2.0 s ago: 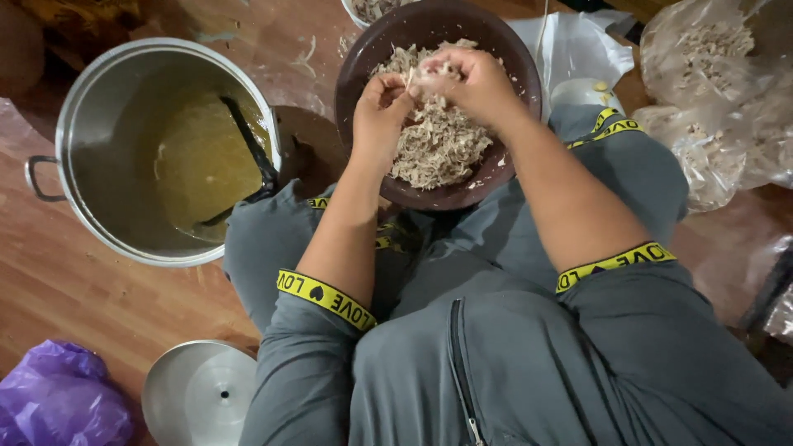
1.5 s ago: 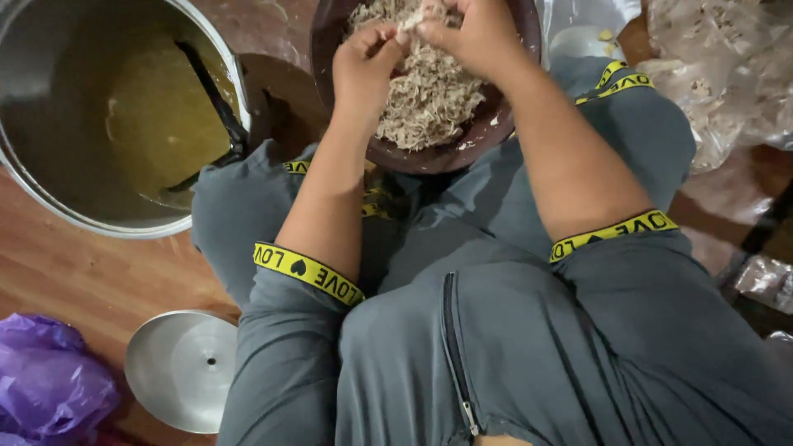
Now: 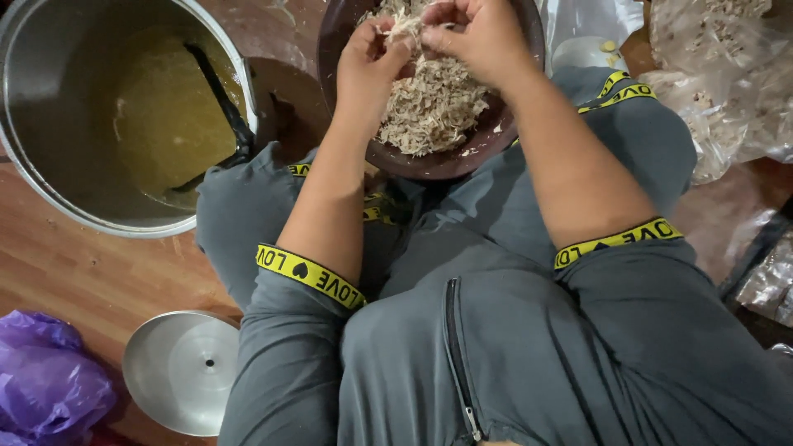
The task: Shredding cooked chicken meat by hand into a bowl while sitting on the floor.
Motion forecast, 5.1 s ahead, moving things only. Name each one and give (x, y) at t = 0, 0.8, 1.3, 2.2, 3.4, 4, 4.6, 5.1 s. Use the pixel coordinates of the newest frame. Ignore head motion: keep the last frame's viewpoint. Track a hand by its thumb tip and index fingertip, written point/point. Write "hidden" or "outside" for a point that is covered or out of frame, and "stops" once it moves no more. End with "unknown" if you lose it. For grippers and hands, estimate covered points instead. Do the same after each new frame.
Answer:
piece of cooked chicken: hidden hidden hidden hidden hidden (402, 49) (415, 46) (420, 46)
left hand: (404, 46)/(397, 22) (402, 56)/(403, 38) (412, 78)/(411, 60) (397, 86)/(388, 70) (401, 82)/(392, 78) (394, 74)/(377, 58) (403, 58)/(411, 52) (399, 59)/(401, 47)
right hand: (432, 40)/(430, 21) (440, 18)/(433, 7) (478, 98)/(508, 64) (437, 52)/(435, 71) (411, 30)/(408, 13) (426, 60)/(415, 47) (439, 49)/(440, 40) (452, 36)/(452, 30)

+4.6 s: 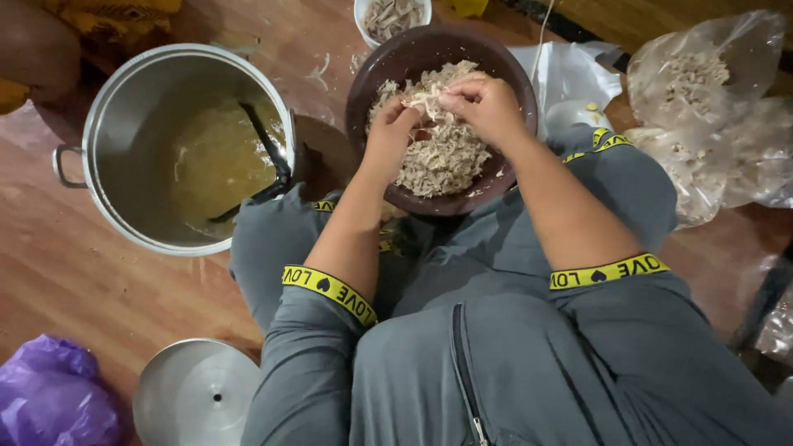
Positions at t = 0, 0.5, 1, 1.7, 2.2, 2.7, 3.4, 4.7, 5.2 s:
piece of cooked chicken: (425, 100) (429, 100) (418, 105) (430, 105) (423, 102) (420, 101) (416, 102) (439, 108) hidden
left hand: (414, 110)/(421, 105) (411, 110)/(413, 101) (417, 114)/(418, 103) (419, 119)/(411, 108) (417, 116)/(415, 105) (413, 113)/(409, 95) (411, 115)/(401, 88) (398, 121)/(400, 95) (400, 128)/(399, 114)
right hand: (445, 103)/(446, 96) (456, 92)/(456, 88) (440, 112)/(438, 103) (452, 103)/(448, 96) (434, 117)/(435, 112) (453, 97)/(453, 98) (440, 107)/(442, 102) (451, 125)/(449, 111) (427, 127)/(433, 119)

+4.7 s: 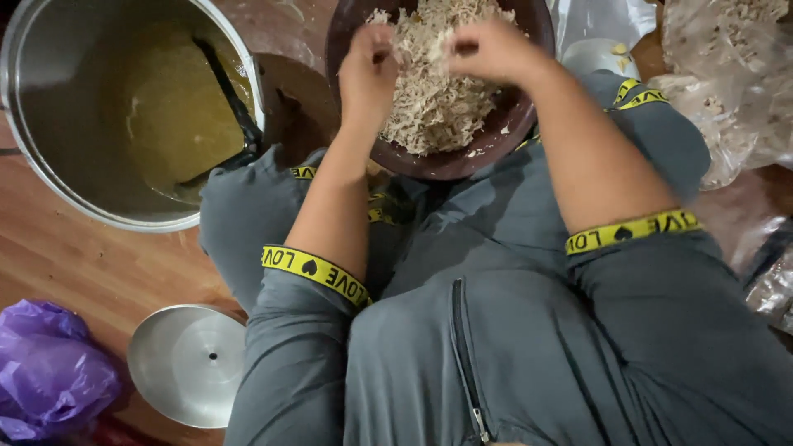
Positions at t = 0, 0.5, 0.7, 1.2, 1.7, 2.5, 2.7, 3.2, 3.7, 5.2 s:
piece of cooked chicken: hidden hidden hidden hidden (419, 60) (427, 52) (423, 48) (413, 37) (428, 37) hidden
left hand: (388, 67)/(389, 33) (391, 75)/(389, 57) (388, 63)/(388, 47) (380, 67)/(380, 53) (378, 73)/(376, 58) (416, 70)/(411, 44) (410, 62)/(414, 51) (405, 53)/(411, 37) (411, 59)/(393, 31) (376, 69)/(371, 38)
right hand: (451, 69)/(448, 52) (422, 72)/(430, 61) (426, 135)/(408, 122) (408, 74)/(394, 72) (435, 70)/(430, 55) (425, 64)/(437, 54) (442, 51)/(440, 43) (433, 36)/(430, 35) (445, 34)/(440, 21) (422, 133)/(425, 132)

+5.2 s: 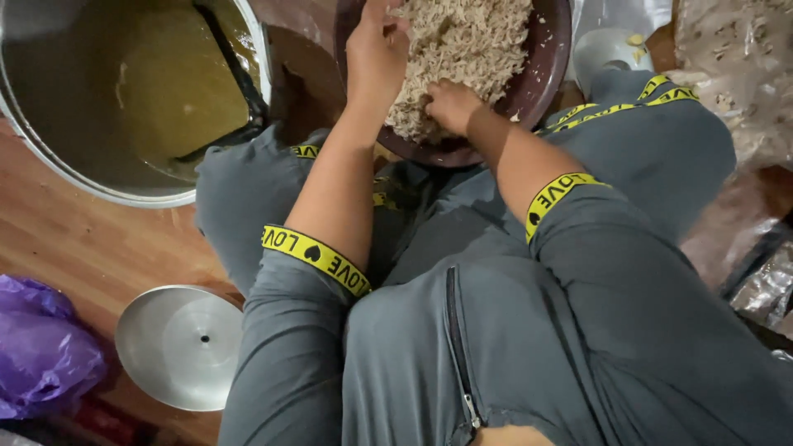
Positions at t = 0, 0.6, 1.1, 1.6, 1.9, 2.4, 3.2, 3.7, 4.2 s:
piece of cooked chicken: hidden (440, 41) (455, 23) (464, 8) (452, 15) (455, 22) hidden hidden hidden
left hand: (398, 36)/(396, 1) (437, 58)/(438, 64) (452, 41)/(451, 28) (444, 28)/(445, 23) (444, 34)/(434, 16) (448, 36)/(442, 30) (404, 53)/(415, 32) (399, 11)/outside (404, 6)/outside
right hand: (435, 112)/(438, 112) (458, 37)/(459, 34) (466, 43)/(472, 35) outside (471, 32)/(473, 26) (471, 28)/(475, 23) (460, 44)/(471, 29) (475, 82)/(470, 48) (482, 49)/(496, 25)

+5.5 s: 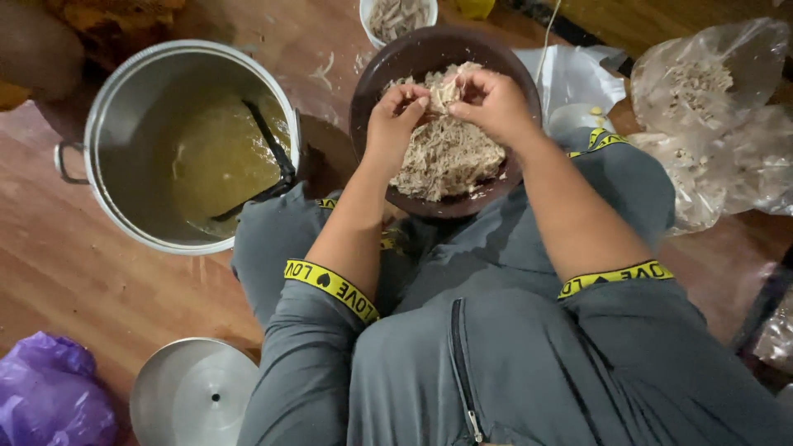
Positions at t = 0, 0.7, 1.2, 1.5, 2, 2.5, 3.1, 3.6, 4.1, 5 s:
left hand: (421, 102)/(426, 95) (437, 114)/(438, 96) (433, 99)/(423, 100) (427, 101)/(424, 89) (434, 99)/(432, 92) (433, 94)/(430, 86) (429, 101)/(434, 94) (440, 95)/(436, 91) (426, 103)/(434, 97) (425, 109)/(426, 73)
right hand: (457, 114)/(450, 86) (459, 105)/(458, 98) (454, 102)/(453, 95) (447, 103)/(449, 92) (455, 91)/(455, 88) (453, 103)/(452, 90) (448, 100)/(450, 87) (449, 101)/(454, 92) (461, 104)/(452, 99) (443, 108)/(442, 86)

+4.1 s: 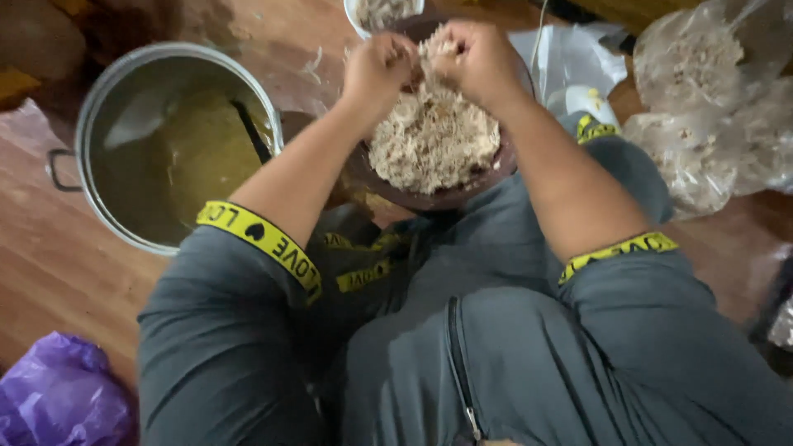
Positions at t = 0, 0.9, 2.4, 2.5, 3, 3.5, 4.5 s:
piece of cooked chicken: (435, 52) (417, 53) (430, 43) (436, 37) (428, 48) (427, 47) hidden
left hand: (408, 63)/(415, 56) (406, 68)/(405, 30) (417, 58)/(411, 56) (412, 55)/(412, 52) (412, 57)/(417, 52) (405, 56)/(408, 49) (382, 87)/(389, 74)
right hand: (444, 62)/(435, 57) (424, 64)/(423, 42) (441, 56)/(439, 54) (458, 32)/(452, 31) (456, 44)/(442, 39) (430, 58)/(435, 41) (481, 137)/(484, 137)

